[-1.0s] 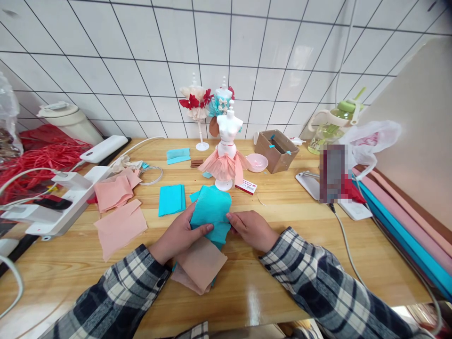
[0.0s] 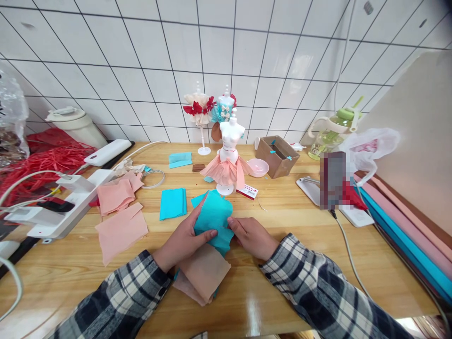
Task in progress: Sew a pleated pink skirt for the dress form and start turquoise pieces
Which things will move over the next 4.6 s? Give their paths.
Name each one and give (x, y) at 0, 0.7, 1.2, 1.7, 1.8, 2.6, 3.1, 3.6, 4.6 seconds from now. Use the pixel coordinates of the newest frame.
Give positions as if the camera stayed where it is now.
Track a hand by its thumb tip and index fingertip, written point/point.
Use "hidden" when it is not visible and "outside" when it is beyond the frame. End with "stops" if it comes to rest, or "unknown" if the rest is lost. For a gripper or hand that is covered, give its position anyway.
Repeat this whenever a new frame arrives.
turquoise fabric piece: (215, 218) (216, 219) (217, 219) (219, 222) (219, 222) (221, 223) stops
pink fabric square: (204, 272) (204, 274) (205, 276) (206, 279) (206, 279) (206, 281) (207, 282) (208, 284) (209, 285)
left hand: (218, 229)/(207, 194) (220, 231)/(208, 194) (220, 234)/(209, 196) (223, 236)/(212, 197) (223, 236)/(212, 197) (223, 239)/(214, 198) (225, 241)/(216, 200) (225, 243)/(218, 201) (226, 246)/(220, 203)
right hand: (228, 219)/(237, 238) (226, 220)/(235, 237) (225, 222)/(233, 239) (225, 222)/(234, 240) (224, 222)/(233, 240) (222, 224)/(230, 240) (220, 225)/(230, 241) stops

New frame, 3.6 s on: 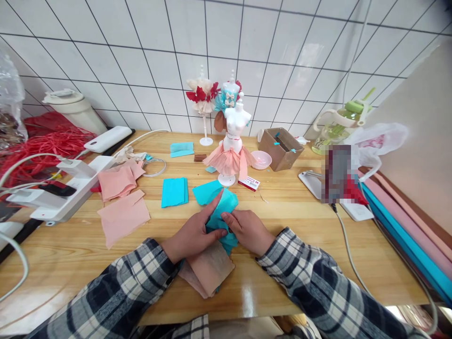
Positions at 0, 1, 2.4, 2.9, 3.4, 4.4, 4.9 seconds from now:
turquoise fabric piece: (222, 214) (223, 214) (193, 202) (134, 169) (207, 239) (211, 212) (225, 225)
turquoise fabric piece: (206, 192) (206, 192) (206, 192) (225, 205) (241, 193) (220, 229) hidden
pink fabric square: (208, 267) (209, 269) (205, 226) (178, 203) stops
black thread snips: hidden hidden (260, 198) (270, 200) stops
left hand: (225, 230)/(219, 190) (226, 234)/(221, 192) (186, 188)/(183, 185) (160, 186)/(177, 191) (214, 221)/(215, 214) (205, 205)/(213, 196) (210, 211)/(219, 213)
right hand: (221, 214)/(230, 229) (221, 215)/(229, 232) (260, 208)/(256, 196) (240, 221)/(238, 221) (283, 182)/(275, 192) (211, 189)/(210, 189) (206, 202)/(209, 204)

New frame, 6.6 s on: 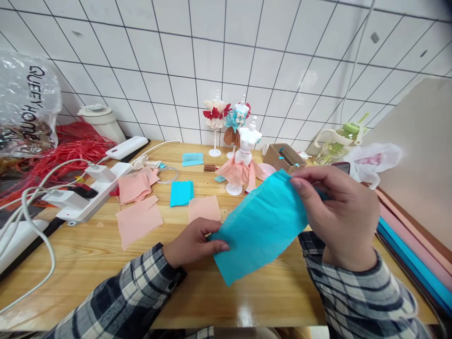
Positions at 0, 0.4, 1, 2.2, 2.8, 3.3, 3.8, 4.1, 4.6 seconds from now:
turquoise fabric piece: (258, 226) (220, 262) (223, 238) (234, 222) (236, 226) (236, 227) (234, 234) (230, 232) (224, 235)
left hand: (232, 244)/(230, 249) (207, 228)/(218, 227) (210, 215)/(221, 216) (229, 230)/(234, 216) (226, 215)/(231, 222) (229, 220)/(228, 227) (229, 223)/(236, 225) (224, 215)/(226, 215) (223, 219)/(222, 221)
right hand: (296, 183)/(294, 181) (272, 203)/(253, 213) (235, 217)/(235, 209) (245, 208)/(245, 213) (245, 218)/(241, 206) (246, 214)/(243, 202) (244, 214)/(243, 200) (241, 216)/(242, 202) (232, 227)/(234, 223)

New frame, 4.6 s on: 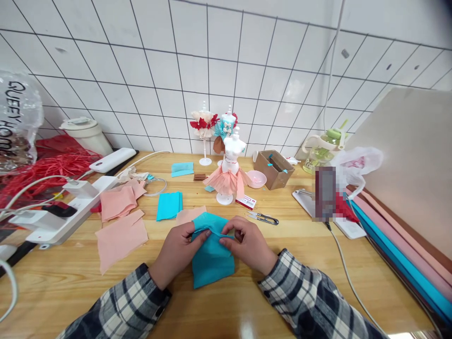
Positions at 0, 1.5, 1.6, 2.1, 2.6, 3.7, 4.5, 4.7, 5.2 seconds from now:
turquoise fabric piece: (212, 250) (199, 228) (200, 225) (195, 225) (196, 229) (213, 238) stops
left hand: (211, 232)/(210, 235) (184, 205)/(184, 207) (187, 206)/(186, 205) (187, 207)/(183, 197) (188, 209)/(185, 201) (212, 235)/(212, 227) (210, 231)/(210, 225) (211, 233)/(211, 228) (212, 234)/(213, 221)
right hand: (221, 241)/(223, 236) (216, 255)/(213, 234) (216, 255)/(213, 237) (217, 246)/(216, 239) (232, 228)/(232, 223) (227, 250)/(222, 227) (228, 242)/(226, 239) (227, 243)/(227, 242) (231, 238)/(231, 229)

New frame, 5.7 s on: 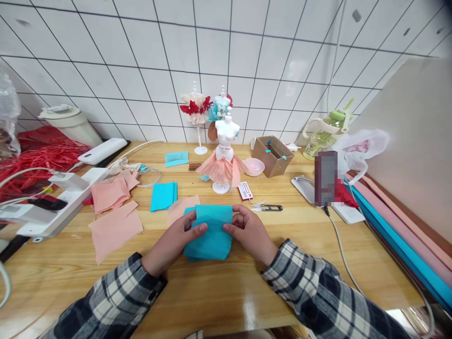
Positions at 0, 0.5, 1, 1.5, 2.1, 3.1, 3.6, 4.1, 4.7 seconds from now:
turquoise fabric piece: (210, 233) (203, 229) (200, 230) (202, 231) (207, 232) (209, 234) stops
left hand: (210, 224)/(216, 215) (207, 225)/(210, 221) (203, 222)/(207, 219) (206, 226)/(209, 222) (214, 231)/(214, 223) (216, 237)/(218, 228) (218, 238)/(218, 228) stops
right hand: (222, 227)/(226, 213) (241, 210)/(240, 205) (266, 214)/(262, 204) (266, 199)/(266, 200) (233, 222)/(232, 238) (229, 228)/(233, 242) (231, 227)/(237, 242) (226, 229)/(232, 241) (228, 227)/(232, 240)

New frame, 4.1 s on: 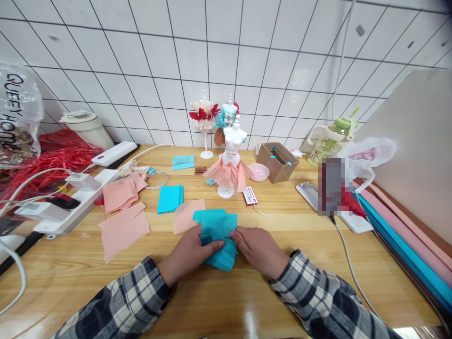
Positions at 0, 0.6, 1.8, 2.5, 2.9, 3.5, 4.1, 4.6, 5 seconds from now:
turquoise fabric piece: (219, 237) (218, 238) (219, 240) (219, 242) (219, 243) (219, 243) (219, 244) (219, 248) (220, 254)
left hand: (227, 243)/(227, 232) (225, 243)/(225, 229) (227, 249)/(225, 233) (228, 252)/(230, 237) (230, 253)/(232, 237) (230, 255)/(232, 236) (232, 257)/(230, 236) unknown
right hand: (231, 233)/(237, 245) (233, 231)/(237, 245) (228, 236)/(233, 249) (225, 236)/(231, 248) (224, 239)/(230, 251) (224, 236)/(229, 249) (223, 238)/(229, 247) (226, 234)/(230, 248) (223, 238)/(229, 250)

